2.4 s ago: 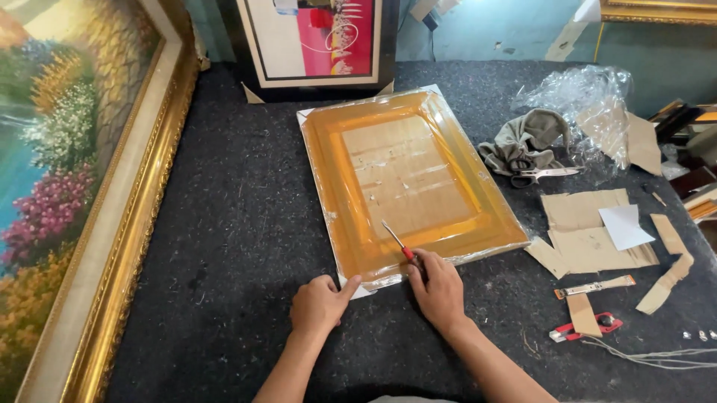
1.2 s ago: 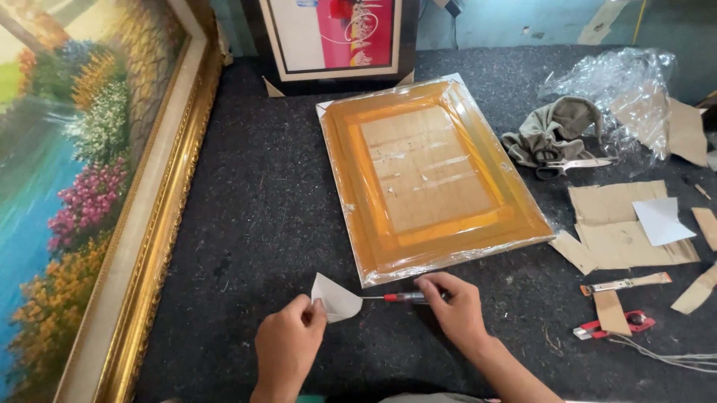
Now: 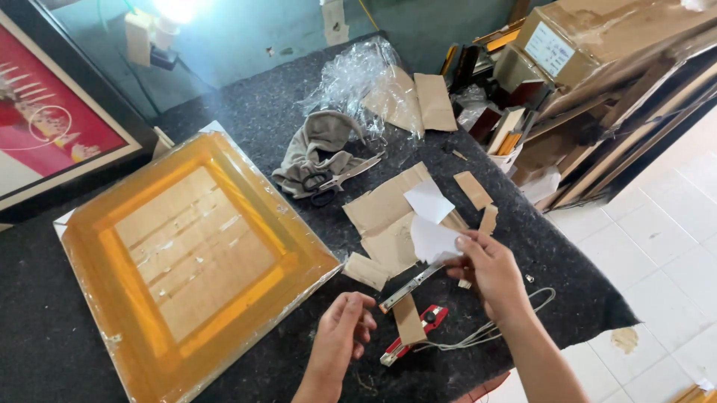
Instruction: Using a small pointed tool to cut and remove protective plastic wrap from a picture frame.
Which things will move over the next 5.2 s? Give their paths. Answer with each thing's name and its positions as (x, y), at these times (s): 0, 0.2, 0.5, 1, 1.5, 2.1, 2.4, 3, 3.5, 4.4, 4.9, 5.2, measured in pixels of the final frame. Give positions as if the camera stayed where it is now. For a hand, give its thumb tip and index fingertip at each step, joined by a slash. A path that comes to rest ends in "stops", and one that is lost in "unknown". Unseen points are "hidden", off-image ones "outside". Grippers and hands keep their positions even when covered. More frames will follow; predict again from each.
plastic-wrapped picture frame: (193, 255) (193, 255) (193, 255) (193, 255) (193, 249) (187, 259) (176, 267) (173, 275) stops
red and black screwdriver: hidden hidden hidden hidden outside outside outside outside (330, 360) (299, 298) (298, 322) (303, 312)
white paper corner protector: (435, 240) (441, 198) (431, 199) stops
left hand: (357, 293)/(374, 306) (343, 291)/(359, 303) (329, 295)/(344, 306) (325, 270)/(368, 292) (259, 350)/(251, 332) (212, 381)/(209, 382) outside outside (253, 349)/(231, 315) (276, 354)/(230, 307) stops
right hand: (461, 240)/(451, 236) (467, 197)/(461, 190) (458, 190)/(453, 181) (441, 186)/(423, 217) (315, 298)/(304, 284) (286, 328)/(284, 324) (246, 385)/(246, 378) outside (332, 376)/(332, 364) (271, 319)/(278, 307) (269, 330)/(278, 324) (265, 327)/(271, 320)

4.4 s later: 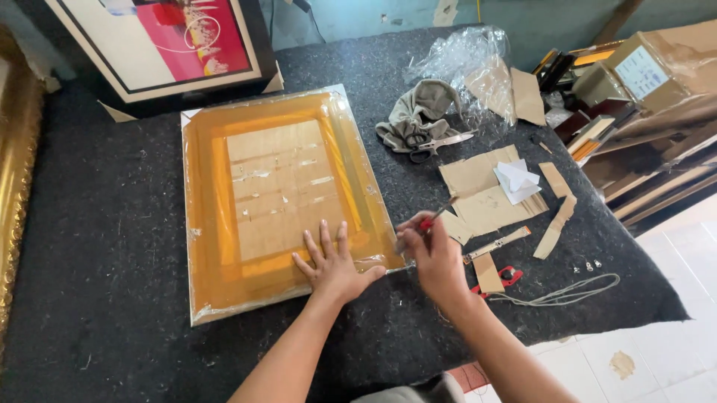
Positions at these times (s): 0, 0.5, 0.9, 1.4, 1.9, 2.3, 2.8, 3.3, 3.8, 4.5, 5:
red and black screwdriver: (426, 224) (424, 242) (433, 234) (404, 231) (436, 224) (423, 234) (422, 233) (438, 229) (402, 258) (398, 260) (439, 227)
left hand: (383, 272)/(342, 226) (382, 271)/(342, 226) (384, 270)/(342, 226) (383, 269)/(343, 226) (386, 269)/(344, 226) (396, 258)/(343, 226) (393, 263)/(345, 227) (376, 271)/(343, 229) stops
right hand: (406, 233)/(412, 226) (404, 242)/(413, 238) (404, 237)/(409, 233) (392, 242)/(395, 233) (417, 229)/(419, 226) (412, 241)/(414, 238) (410, 244)/(413, 238) (420, 233)/(424, 221) (390, 263)/(397, 258) (379, 266)/(389, 254) (412, 234)/(418, 229)

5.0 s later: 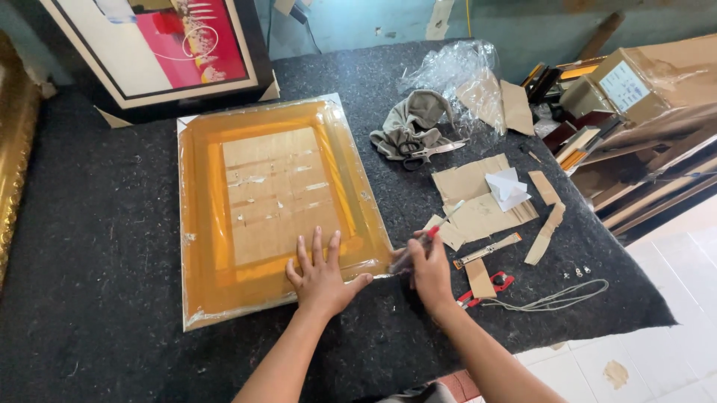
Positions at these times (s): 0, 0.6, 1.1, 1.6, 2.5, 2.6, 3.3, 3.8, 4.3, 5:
red and black screwdriver: (431, 233) (425, 236) (383, 246) (331, 271) (223, 349) (226, 349) (229, 338) (244, 338) (277, 311) (197, 319)
left hand: (370, 278)/(337, 236) (267, 313)/(265, 307) (250, 331)/(241, 318) (232, 329)/(217, 330) (189, 334)/(169, 305) (189, 333)/(173, 304) (182, 329)/(177, 296) (183, 327)/(176, 296) (178, 330)/(174, 300) (178, 332)/(176, 304)
right hand: (405, 239)/(411, 235) (414, 249)/(412, 246) (367, 270)/(371, 256) (327, 293)/(332, 275) (230, 366)/(224, 336) (232, 365)/(226, 337) (232, 350)/(230, 328) (240, 354)/(258, 353) (267, 312)/(270, 343) (197, 330)/(204, 315)

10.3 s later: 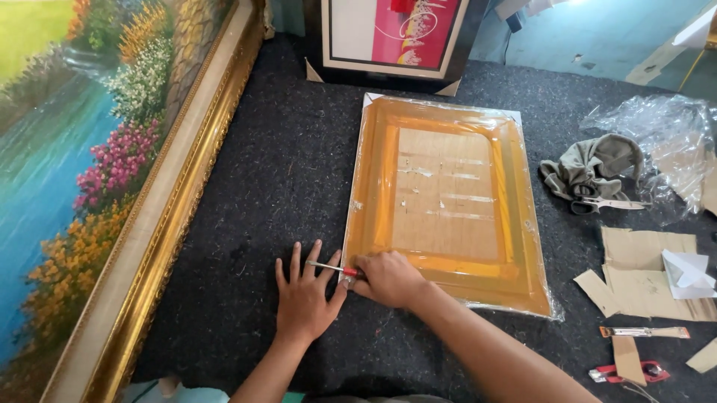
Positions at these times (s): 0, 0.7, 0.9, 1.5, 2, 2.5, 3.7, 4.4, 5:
red and black screwdriver: (348, 271) (357, 261) (357, 261) (361, 261) (374, 244) (357, 258) (350, 269) (353, 267) (348, 269)
left hand: (346, 282)/(339, 253) (346, 282)/(339, 256) (347, 282)/(339, 255) (345, 284)/(342, 259) (356, 279)/(355, 279) (350, 276)/(351, 256) stops
right hand: (347, 282)/(362, 277) (363, 279)/(366, 277) (361, 277)/(366, 276) (364, 281)/(364, 278) (374, 265)/(371, 262) (357, 281)/(366, 273) (354, 281)/(363, 273) (355, 284)/(372, 277) (351, 285)/(364, 277)

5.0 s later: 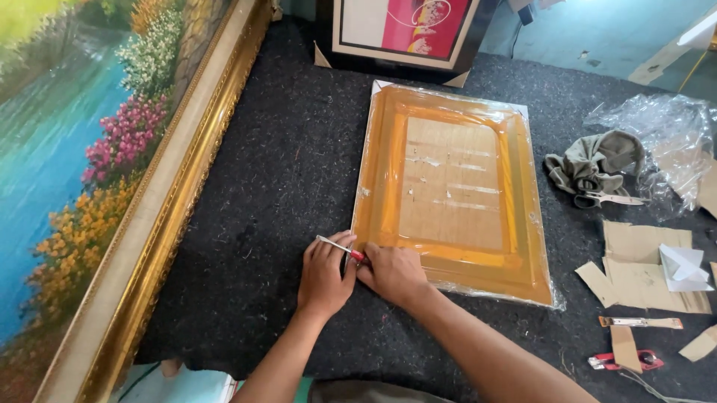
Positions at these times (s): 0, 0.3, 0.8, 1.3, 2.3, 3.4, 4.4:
red and black screwdriver: (355, 254) (369, 245) (367, 247) (367, 248) (363, 247) (360, 249) (359, 251)

